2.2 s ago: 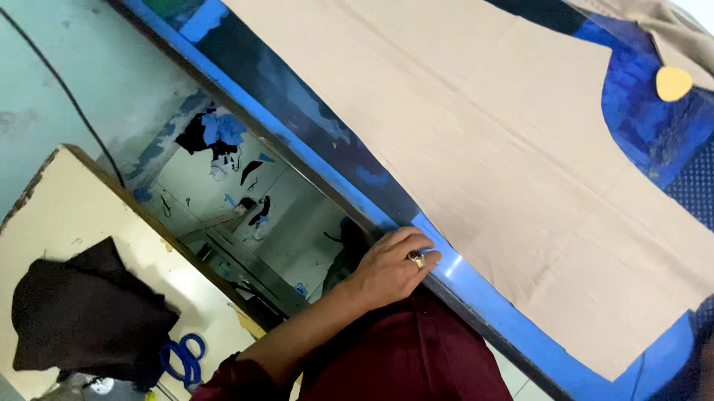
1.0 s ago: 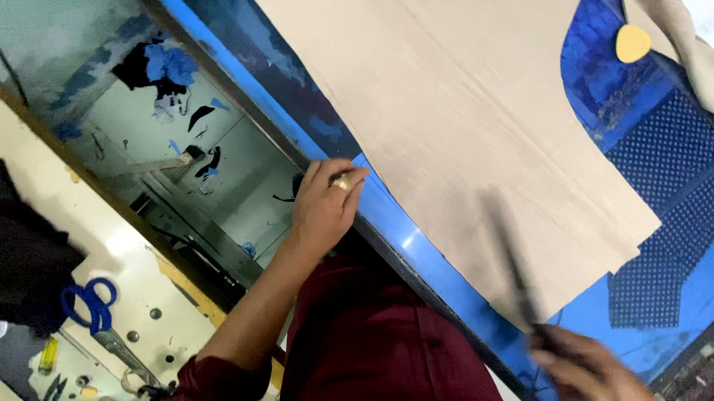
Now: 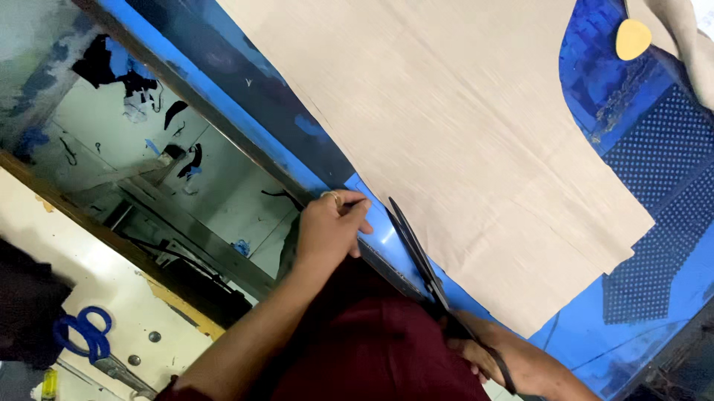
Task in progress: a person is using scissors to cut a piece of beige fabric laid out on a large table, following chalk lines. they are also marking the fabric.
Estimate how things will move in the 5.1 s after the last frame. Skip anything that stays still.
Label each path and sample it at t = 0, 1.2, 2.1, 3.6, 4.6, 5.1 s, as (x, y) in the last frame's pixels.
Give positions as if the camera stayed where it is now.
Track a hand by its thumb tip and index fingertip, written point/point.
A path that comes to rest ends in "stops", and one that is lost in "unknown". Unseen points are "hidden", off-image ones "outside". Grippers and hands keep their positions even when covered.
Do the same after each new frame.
large black tailor's shears: (436, 290) (433, 271) (415, 244) (386, 189) (348, 132) (329, 104)
long thin beige fabric strip: hidden hidden hidden (344, 159) (332, 141) (325, 128)
left hand: (367, 203)/(365, 201) (370, 193)/(370, 194) (370, 198)/(373, 195) (362, 212)/(364, 216) stops
right hand: (454, 343)/(435, 331) (468, 323)/(458, 328) (439, 299)/(431, 301) (409, 245)/(411, 247) (374, 186)/(389, 193) (364, 154)/(374, 156)

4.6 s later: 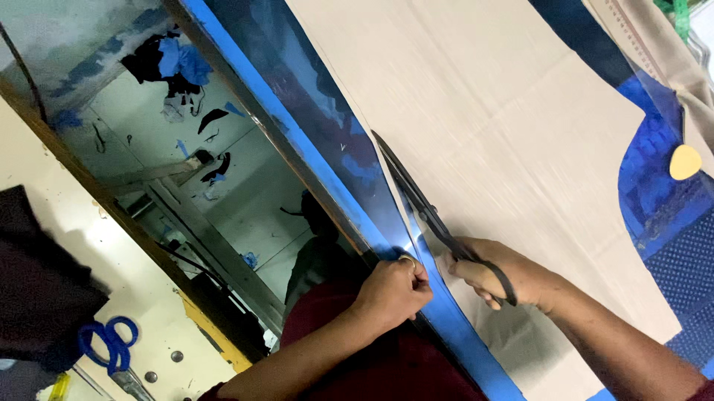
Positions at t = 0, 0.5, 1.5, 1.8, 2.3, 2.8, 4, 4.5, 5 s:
large black tailor's shears: (430, 216) (416, 188) (399, 157) (397, 158) (379, 126) (366, 99) (323, 33) (306, 8) (371, 127)
long thin beige fabric strip: (399, 209) (395, 197) (378, 179) (376, 177) (372, 166) (371, 163) (358, 140) (352, 132) (280, 108)
left hand: (424, 286)/(423, 287) (425, 286)/(423, 294) (353, 122)/(345, 102) (341, 106)/(340, 102) (337, 98)/(341, 94) (336, 99)/(339, 100) (335, 102)/(336, 101) (330, 95)/(334, 99) (225, 64)/(225, 56)
right hand: (449, 272)/(465, 284) (443, 241)/(454, 245) (420, 212)/(430, 220) (417, 213)/(425, 219) (388, 176)/(398, 186) (375, 147)/(381, 159) (348, 93)/(364, 99) (333, 69)/(354, 77) (401, 176)/(390, 186)

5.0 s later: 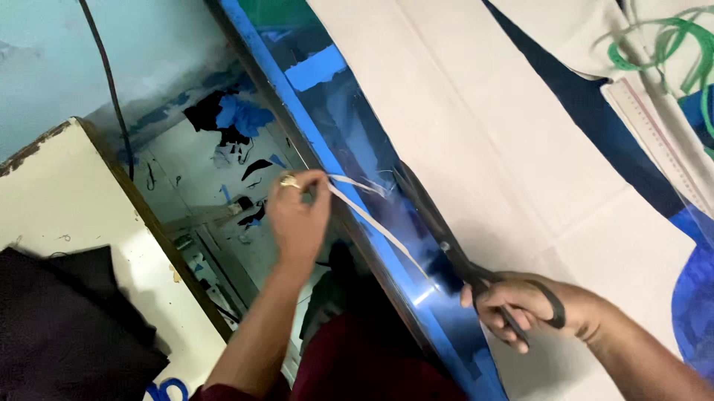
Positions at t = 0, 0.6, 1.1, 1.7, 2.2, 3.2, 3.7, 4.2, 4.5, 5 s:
large black tailor's shears: (448, 245) (452, 273) (429, 222) (431, 190) (433, 199) (427, 183) (420, 166) (410, 135) (405, 117) (404, 153)
long thin beige fabric strip: (363, 214) outside outside outside hidden hidden hidden hidden hidden hidden
short beige fabric sliver: hidden hidden hidden hidden hidden hidden (379, 109) (376, 108) (374, 105) (261, 65)
left hand: (326, 182)/(328, 176) outside (373, 132)/(385, 116) (375, 126)/(384, 113) (381, 128)/(383, 118) (378, 123)/(380, 125) (377, 118)/(380, 123) (369, 125)/(378, 125) (372, 122)/(379, 123) (323, 77)/(322, 79)
right hand: (479, 299)/(463, 302) (462, 331)/(442, 328) (438, 283)/(419, 285) (442, 250)/(432, 253) (442, 249)/(431, 247) (450, 241)/(431, 245) (442, 222)/(430, 229) (429, 197)/(432, 206) (422, 178)/(427, 190) (432, 205)/(425, 208)

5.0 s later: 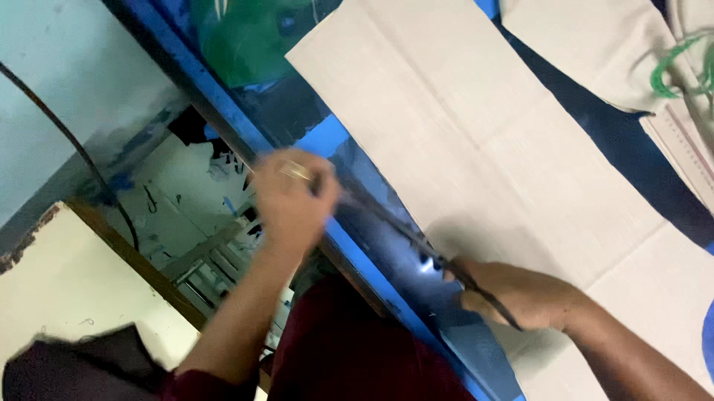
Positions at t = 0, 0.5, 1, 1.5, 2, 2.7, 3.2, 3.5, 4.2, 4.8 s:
large black tailor's shears: (424, 246) (508, 318) outside outside outside outside stops
beige fabric trouser panel: (569, 256) (569, 256) (569, 256) (569, 256) (569, 256) (582, 316) (619, 355) (618, 357) (623, 359) (585, 336)
left hand: (323, 166)/(322, 169) (439, 201)/(451, 145) (476, 241)/(484, 210) outside outside outside (668, 381)/(660, 372) (695, 356)/(693, 349) (692, 326)/(698, 329) (678, 351)/outside
right hand: (459, 296)/(448, 283) (497, 386)/(482, 366) outside outside outside outside outside outside outside outside/(673, 399)

